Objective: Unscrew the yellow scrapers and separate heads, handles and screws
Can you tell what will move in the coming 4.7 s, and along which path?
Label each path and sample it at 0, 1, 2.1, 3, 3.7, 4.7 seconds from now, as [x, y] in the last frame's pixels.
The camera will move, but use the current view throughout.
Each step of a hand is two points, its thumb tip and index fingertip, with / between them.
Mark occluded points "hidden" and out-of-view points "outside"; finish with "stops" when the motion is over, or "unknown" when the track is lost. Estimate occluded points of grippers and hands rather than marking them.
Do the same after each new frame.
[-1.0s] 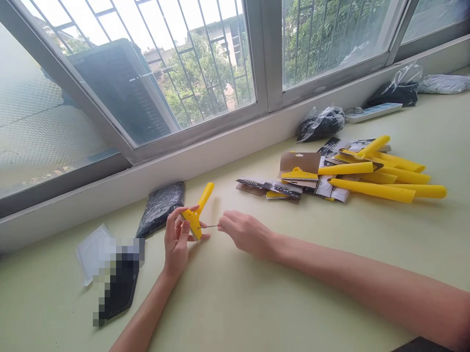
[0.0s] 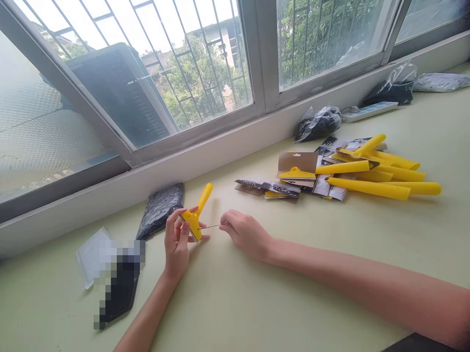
left hand: [189, 223]/[187, 211] [190, 224]/[188, 211] [191, 224]/[186, 209] [192, 224]/[186, 208] [191, 225]/[186, 208] [197, 228]/[188, 210]

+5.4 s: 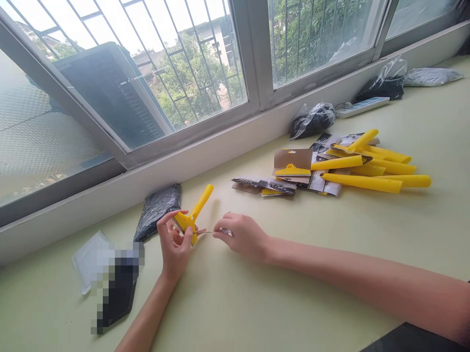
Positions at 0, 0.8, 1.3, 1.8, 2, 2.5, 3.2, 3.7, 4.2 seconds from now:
yellow scraper: [193, 215] [208, 212] [197, 210] [204, 218] [194, 215] [187, 216] [197, 220] [196, 220] [202, 220]
small metal screwdriver: [215, 232] [232, 214] [237, 200] [231, 212] [229, 220] [206, 231] [213, 227] stops
left hand: [195, 226]/[180, 213] [212, 236]/[206, 219] [192, 226]/[201, 218] [211, 238]/[207, 226] [194, 225]/[191, 222] [187, 223]/[183, 221] [199, 232]/[190, 218] [199, 233]/[191, 218] [203, 233]/[198, 221]
right hand: [216, 234]/[217, 237] [237, 216]/[240, 221] [246, 204]/[242, 207] [233, 221]/[233, 213] [229, 228]/[229, 220] [198, 244]/[210, 234] [211, 235]/[218, 236] [211, 235]/[219, 236] [210, 233]/[214, 227]

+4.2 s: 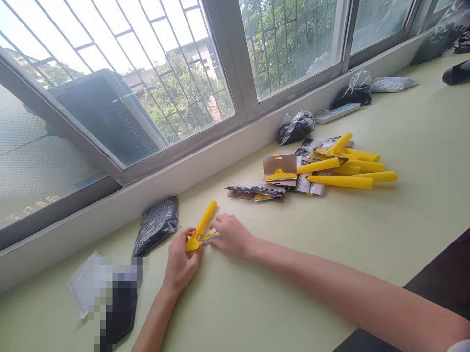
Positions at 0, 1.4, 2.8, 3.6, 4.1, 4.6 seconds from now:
yellow scraper: [201, 230] [198, 206] [200, 212] stops
small metal screwdriver: [213, 234] hidden [278, 199] [279, 196] [282, 199] [283, 204]
yellow clamp plate with blade: [208, 237] [204, 208] hidden hidden hidden hidden
cardboard packaging card: [240, 193] [240, 193] [210, 175] [143, 219] stops
cardboard packaging card: [270, 192] [270, 192] [267, 191] [267, 189] [265, 192] [260, 204]
left hand: [202, 243]/[196, 231] [201, 219]/[194, 204] [206, 177]/[205, 169] unknown
right hand: [208, 242]/[212, 236] [205, 214]/[202, 210] [280, 198]/[275, 194] [280, 195]/[274, 191] [283, 193]/[278, 191] [273, 198]/[279, 206]

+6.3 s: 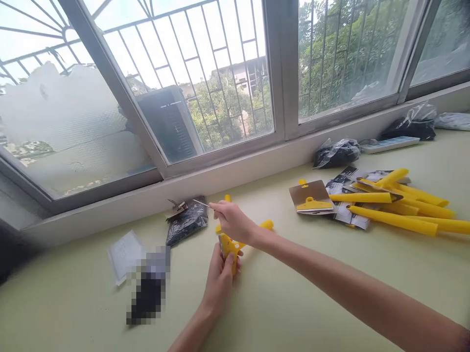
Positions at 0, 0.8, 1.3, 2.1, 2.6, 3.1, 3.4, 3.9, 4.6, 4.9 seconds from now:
yellow scraper: [239, 244] [257, 235] [256, 234] [250, 230] stops
small metal screwdriver: [208, 205] [270, 244] [268, 243] [274, 238] [271, 242] [274, 235] [277, 239] [272, 241] [270, 240] [275, 241]
left hand: [236, 251]/[236, 251] [257, 247]/[249, 235] [255, 245]/[251, 235] [251, 244]/[248, 236] [248, 243]/[247, 240] [250, 244]/[248, 232] [251, 245]/[249, 232] [250, 244]/[249, 231] [250, 245]/[250, 239] [251, 246]/[250, 235]
right hand: [215, 214]/[210, 221] [280, 258]/[269, 256] [279, 257]/[270, 259] [276, 233]/[284, 251] [274, 247]/[282, 257] [277, 235]/[277, 243] [280, 240]/[278, 245] [273, 244]/[278, 252] stops

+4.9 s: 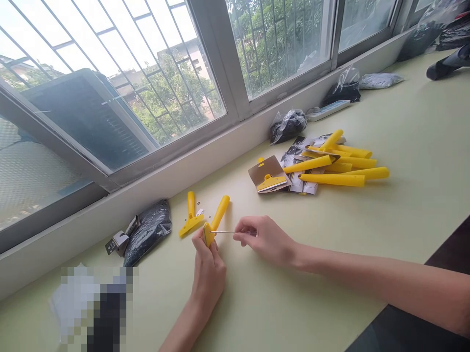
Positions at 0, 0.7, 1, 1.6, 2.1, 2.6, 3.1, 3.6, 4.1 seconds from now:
left hand: [214, 243]/[211, 233] [216, 237]/[213, 227] [208, 232]/[214, 226] stops
right hand: [235, 235]/[238, 241] [235, 229]/[240, 242] [234, 233]/[238, 239] [237, 224]/[241, 232] [235, 226]/[239, 231] [235, 225]/[238, 232] [236, 229]/[240, 228] [237, 229]/[240, 229] [236, 228]/[238, 231]

